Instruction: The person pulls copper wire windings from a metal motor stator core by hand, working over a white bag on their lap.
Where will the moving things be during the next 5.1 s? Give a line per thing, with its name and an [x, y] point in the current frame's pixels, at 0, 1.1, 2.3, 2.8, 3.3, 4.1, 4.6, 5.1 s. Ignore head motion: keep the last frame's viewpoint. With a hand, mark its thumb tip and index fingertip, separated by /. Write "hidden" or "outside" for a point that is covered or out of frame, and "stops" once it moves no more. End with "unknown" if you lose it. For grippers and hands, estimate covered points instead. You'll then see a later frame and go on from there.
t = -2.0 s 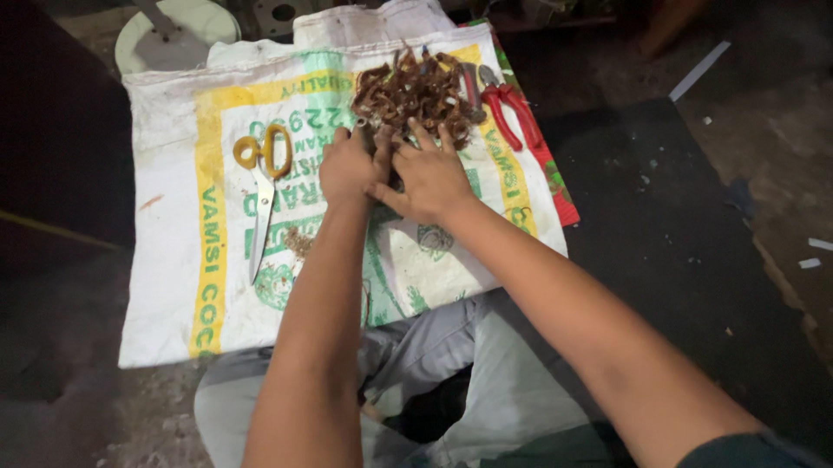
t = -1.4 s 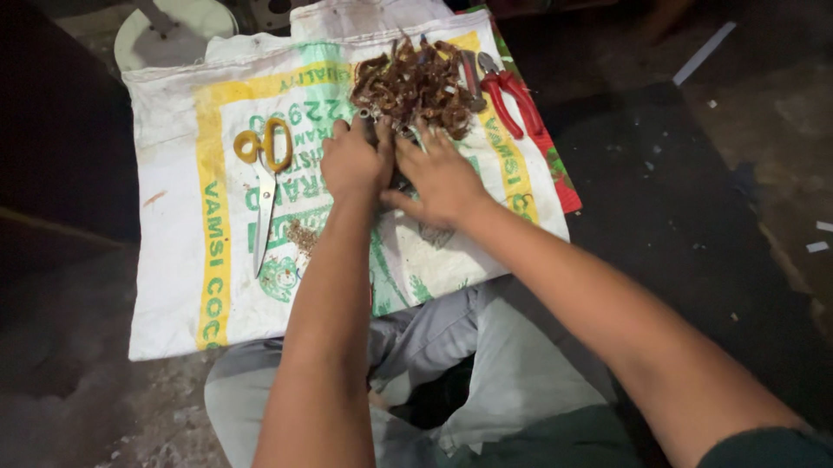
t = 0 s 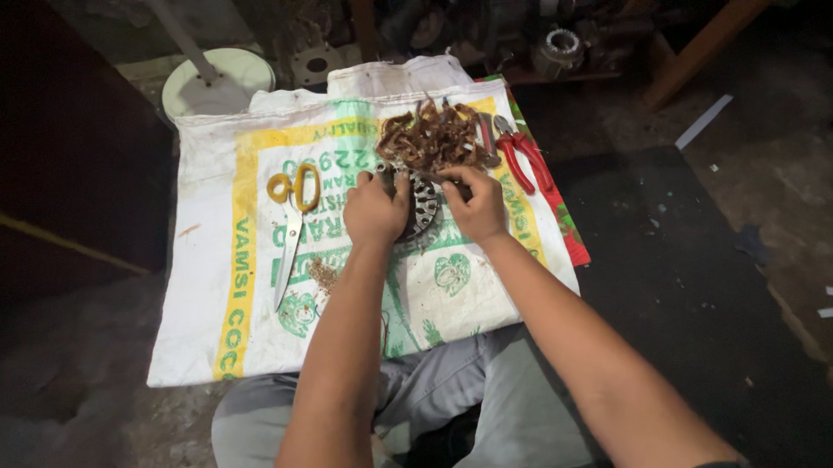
left hand: [404, 176]/[385, 188] [411, 183]/[391, 174] [406, 183]/[388, 166] [413, 177]/[390, 195] [411, 173]/[389, 185] [412, 173]/[389, 191] [404, 177]/[386, 184] [401, 177]/[376, 169]
right hand: [444, 184]/[443, 174] [439, 195]/[434, 191] [439, 191]/[428, 183] [433, 193]/[432, 185] [427, 200]/[428, 192] [421, 216]/[420, 213] [428, 203]/[428, 202] [435, 209]/[434, 207]

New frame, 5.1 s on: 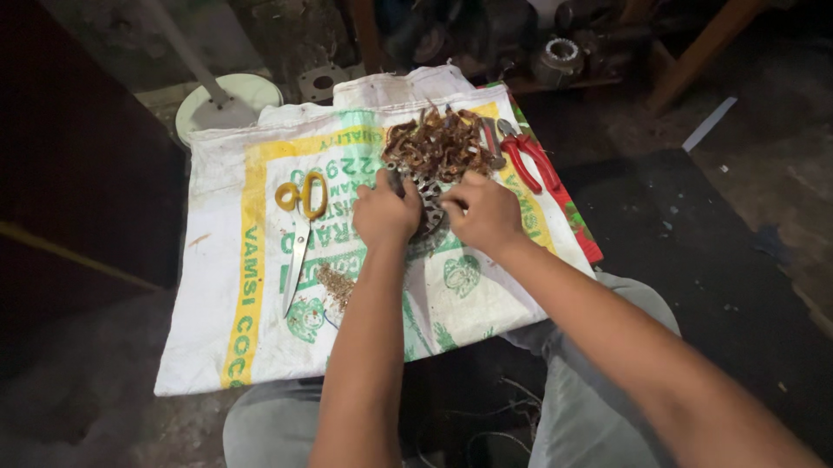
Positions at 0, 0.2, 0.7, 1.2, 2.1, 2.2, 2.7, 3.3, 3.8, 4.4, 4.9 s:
left hand: [409, 182]/[384, 175] [409, 182]/[384, 177] [410, 184]/[387, 182] [410, 185]/[388, 181] [409, 179]/[387, 179] [408, 178]/[383, 176] [413, 167]/[370, 179] [421, 178]/[384, 181] [418, 183]/[378, 188] [420, 189]/[375, 200] [385, 187]/[367, 192]
right hand: [445, 212]/[444, 210] [435, 226]/[434, 224] [439, 260]/[433, 255] [441, 230]/[427, 218] [434, 270]/[419, 204] [450, 274]/[425, 209] [425, 247]/[424, 204] [433, 238]/[422, 201] [447, 216]/[427, 190] [454, 197]/[452, 187] [449, 205]/[436, 180]

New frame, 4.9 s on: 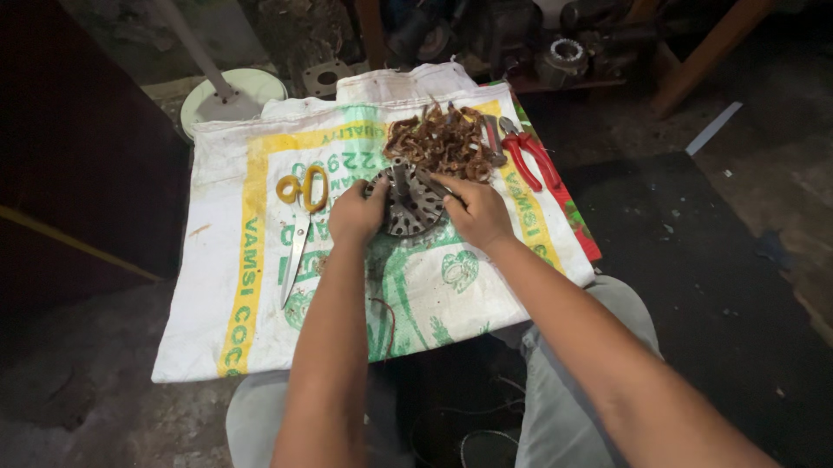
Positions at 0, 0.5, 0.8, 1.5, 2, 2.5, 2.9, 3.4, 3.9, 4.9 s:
right hand: [447, 198]/[435, 174] [436, 199]/[426, 177] [408, 214]/[421, 169] [417, 259]/[426, 198] [421, 228]/[420, 191] [425, 216]/[417, 211] [432, 219]/[422, 220] [418, 210]/[416, 206] [422, 210]/[424, 205] [428, 206]/[428, 202]

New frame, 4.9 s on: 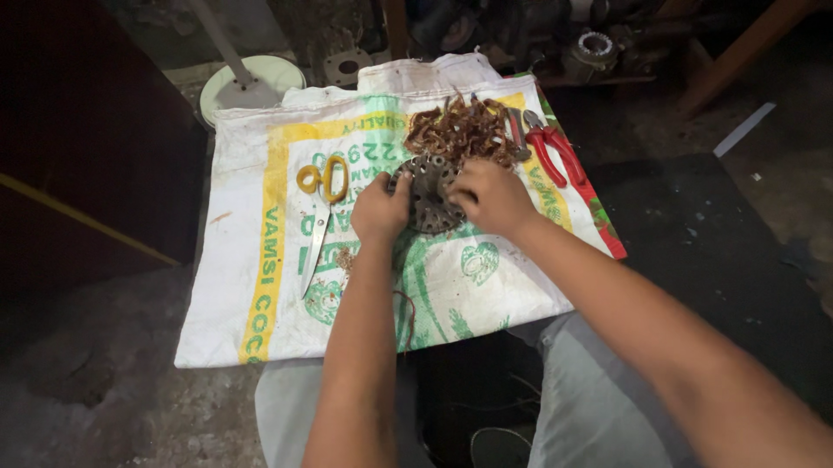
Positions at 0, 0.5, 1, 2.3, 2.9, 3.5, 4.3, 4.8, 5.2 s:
right hand: [454, 199]/[454, 194] [453, 197]/[456, 192] [454, 182]/[454, 176] [452, 189]/[454, 186] [439, 174]/[442, 167] [449, 185]/[446, 175] [445, 201]/[444, 195] [446, 212]/[447, 205] [444, 207]/[445, 202]

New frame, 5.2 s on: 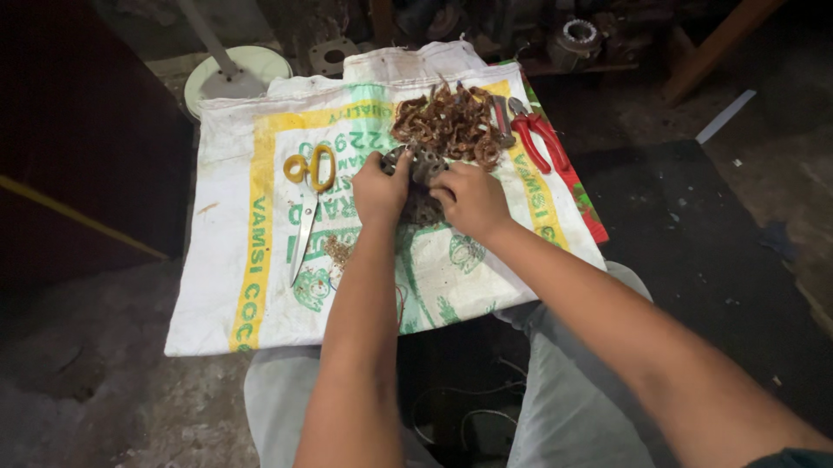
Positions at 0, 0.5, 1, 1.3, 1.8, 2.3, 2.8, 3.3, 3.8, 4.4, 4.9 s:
left hand: [408, 152]/[383, 161] [402, 154]/[382, 163] [404, 154]/[383, 168] [403, 155]/[383, 165] [386, 158]/[380, 169] [381, 172]/[365, 158] [393, 159]/[377, 168] [403, 149]/[376, 156] [397, 147]/[380, 161] stops
right hand: [432, 192]/[433, 188] [435, 190]/[437, 186] [442, 175]/[443, 171] [435, 180]/[437, 177] [439, 167]/[437, 163] [441, 169]/[438, 165] [439, 173]/[433, 169] [432, 180]/[437, 175] [428, 193]/[433, 190] [430, 190]/[431, 194] [435, 183]/[432, 182]

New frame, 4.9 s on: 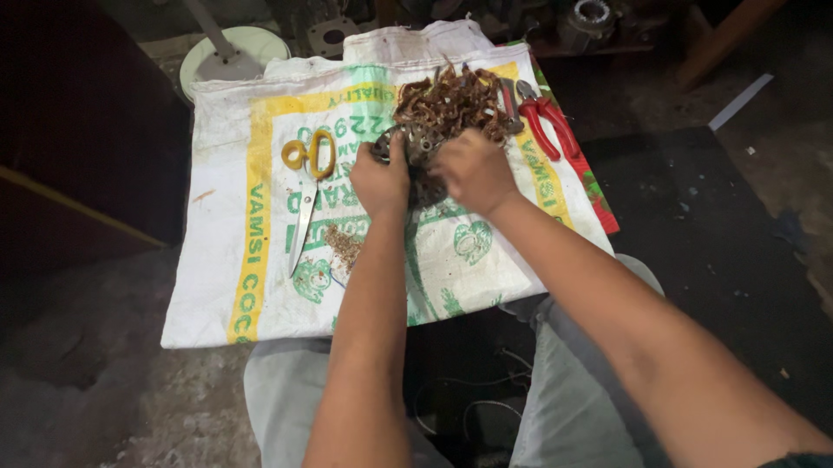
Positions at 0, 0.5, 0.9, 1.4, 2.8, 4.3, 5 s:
right hand: [439, 172]/[436, 171] [450, 160]/[442, 156] [449, 167]/[436, 167] [446, 172]/[438, 174] [441, 187]/[430, 190] [449, 172]/[440, 170] [437, 187]/[424, 185]

